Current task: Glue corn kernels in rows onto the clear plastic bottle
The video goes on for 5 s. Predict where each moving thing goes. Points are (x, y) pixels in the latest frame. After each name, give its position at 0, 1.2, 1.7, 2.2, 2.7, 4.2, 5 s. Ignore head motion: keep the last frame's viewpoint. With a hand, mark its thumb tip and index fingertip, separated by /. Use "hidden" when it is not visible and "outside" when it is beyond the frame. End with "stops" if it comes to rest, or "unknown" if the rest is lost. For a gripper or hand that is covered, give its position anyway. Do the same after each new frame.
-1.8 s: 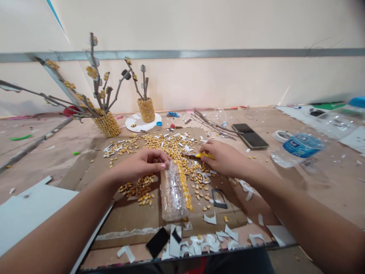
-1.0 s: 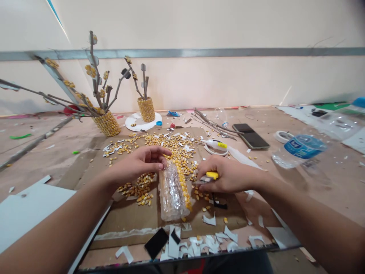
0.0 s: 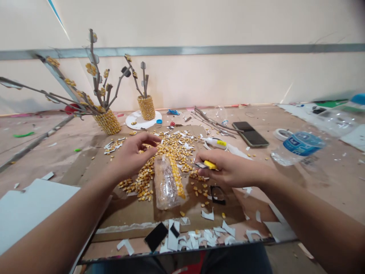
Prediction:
clear plastic bottle with rows of corn kernels: (169, 182) (169, 182) (169, 182) (169, 182) (169, 182) (175, 195) (176, 194)
yellow utility knife: (209, 165) (205, 156) (193, 168) (193, 169) (196, 164) (194, 158) (192, 157)
left hand: (161, 150)/(162, 145) (178, 158)/(172, 164) (179, 156)/(172, 164) (182, 159)/(176, 167) (179, 164)/(173, 174) (177, 166)/(182, 164) (178, 166)/(184, 165)
right hand: (198, 172)/(204, 174) (198, 159)/(191, 154) (181, 177)/(192, 174) (179, 176)/(191, 175) (185, 165)/(197, 169) (180, 164)/(185, 169) (178, 167)/(184, 157)

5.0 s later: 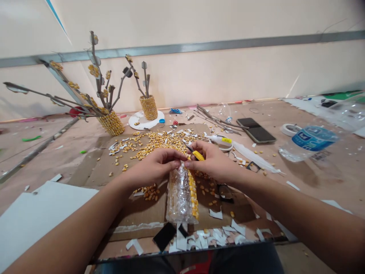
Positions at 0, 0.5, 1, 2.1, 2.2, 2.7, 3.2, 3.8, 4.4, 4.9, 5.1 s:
yellow utility knife: (197, 155) (203, 148) (211, 164) (207, 154) (207, 154) (207, 154) (208, 149) (198, 165) stops
left hand: (183, 165)/(189, 163) (184, 165)/(186, 163) (177, 159)/(178, 155) (150, 157)/(152, 158) (151, 157)/(153, 158) (159, 155)/(159, 157) (164, 151)/(163, 154) (186, 166)/(178, 166) (188, 164)/(179, 166) (187, 167)/(180, 166) (189, 167)/(181, 166)
right hand: (183, 165)/(188, 156) (189, 156)/(193, 153) (213, 173)/(212, 175) (204, 159)/(204, 159) (204, 160)/(204, 161) (203, 159)/(205, 161) (198, 153)/(204, 156) (190, 172)/(192, 169) stops

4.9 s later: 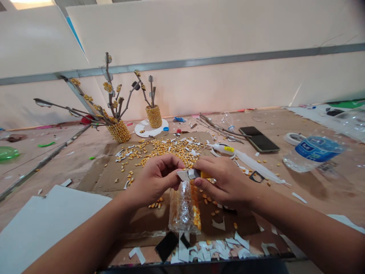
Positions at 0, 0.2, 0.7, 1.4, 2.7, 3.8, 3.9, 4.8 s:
yellow utility knife: (200, 174) (200, 174) (222, 151) (209, 169) (205, 170) (207, 164) (208, 164) (208, 161)
left hand: (190, 175)/(184, 174) (192, 175)/(185, 174) (188, 176)/(181, 177) (181, 168)/(183, 165) (185, 175)/(187, 173) (185, 175)/(187, 173) (185, 174)/(187, 174) (183, 170)/(184, 169)
right hand: (192, 181)/(194, 177) (192, 181)/(194, 179) (206, 154)/(211, 156) (200, 172)/(197, 175) (193, 175)/(203, 181) (193, 170)/(200, 174) (192, 171)/(197, 173) (192, 166)/(198, 170)

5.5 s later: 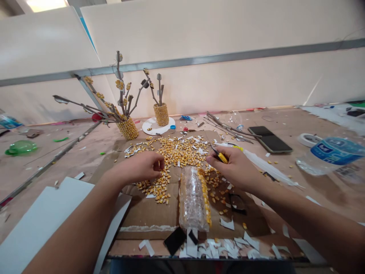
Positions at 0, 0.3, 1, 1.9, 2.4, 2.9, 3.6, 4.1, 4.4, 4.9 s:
yellow utility knife: (221, 157) (221, 158) (220, 160) (211, 173) (213, 158) (223, 181) (219, 173) (216, 172) (216, 167) (214, 168)
left hand: (158, 175)/(160, 173) (161, 171)/(162, 174) (186, 155)/(179, 155) (199, 167)/(192, 170) (196, 169)/(190, 173) (206, 172)/(199, 174) (193, 174)/(194, 166) (194, 176)/(195, 168) stops
right hand: (206, 158)/(212, 165) (206, 159)/(214, 166) (203, 164)/(214, 168) (200, 179)/(206, 179) (207, 158)/(216, 168) (210, 175)/(199, 171) (206, 179)/(213, 185) (204, 180)/(210, 183) (201, 176)/(206, 174) (201, 178)/(206, 172)

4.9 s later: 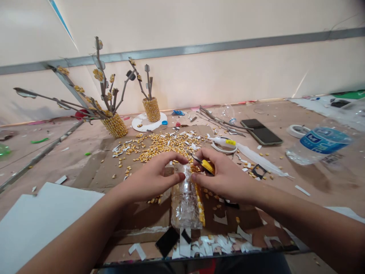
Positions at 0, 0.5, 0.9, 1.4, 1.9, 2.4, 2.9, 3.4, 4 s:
yellow utility knife: (206, 165) (204, 165) (206, 165) (212, 154) (214, 154) (214, 154) (210, 176) (217, 171) (204, 170)
left hand: (185, 174)/(187, 166) (186, 174)/(187, 167) (183, 169)/(184, 162) (145, 177)/(148, 178) (154, 168)/(153, 173) (155, 165)/(154, 169) (191, 165)/(186, 166) (191, 169)/(192, 169) (192, 165)/(184, 166)
right hand: (193, 176)/(198, 169) (193, 172)/(194, 171) (193, 173)/(196, 172) (198, 159)/(202, 159) (199, 157)/(204, 159) (199, 157)/(204, 159) (200, 175)/(190, 172) (196, 171)/(194, 174) (191, 175)/(204, 176)

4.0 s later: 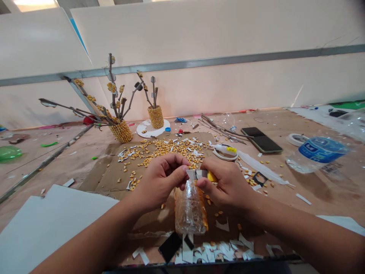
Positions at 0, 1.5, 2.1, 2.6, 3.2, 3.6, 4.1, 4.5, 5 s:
yellow utility knife: (206, 175) (221, 176) (214, 181) (212, 176) (211, 172) (212, 170) (219, 161) (217, 162) (217, 164)
yellow corn kernel: (189, 168) (196, 173) (197, 173) hidden hidden hidden hidden hidden hidden
left hand: (196, 170)/(188, 171) (197, 174)/(194, 176) (187, 174)/(188, 165) (190, 176)/(189, 171) (189, 176)/(189, 171) (190, 175)/(189, 171) (172, 159)/(169, 162) (162, 167)/(164, 169) (159, 169)/(165, 170)
right hand: (195, 179)/(206, 182) (195, 175)/(199, 178) (202, 188)/(210, 194) (199, 184)/(209, 188) (196, 182)/(203, 183) (196, 182)/(203, 181) (201, 165)/(210, 171) (201, 164)/(210, 171) (201, 166)/(211, 174)

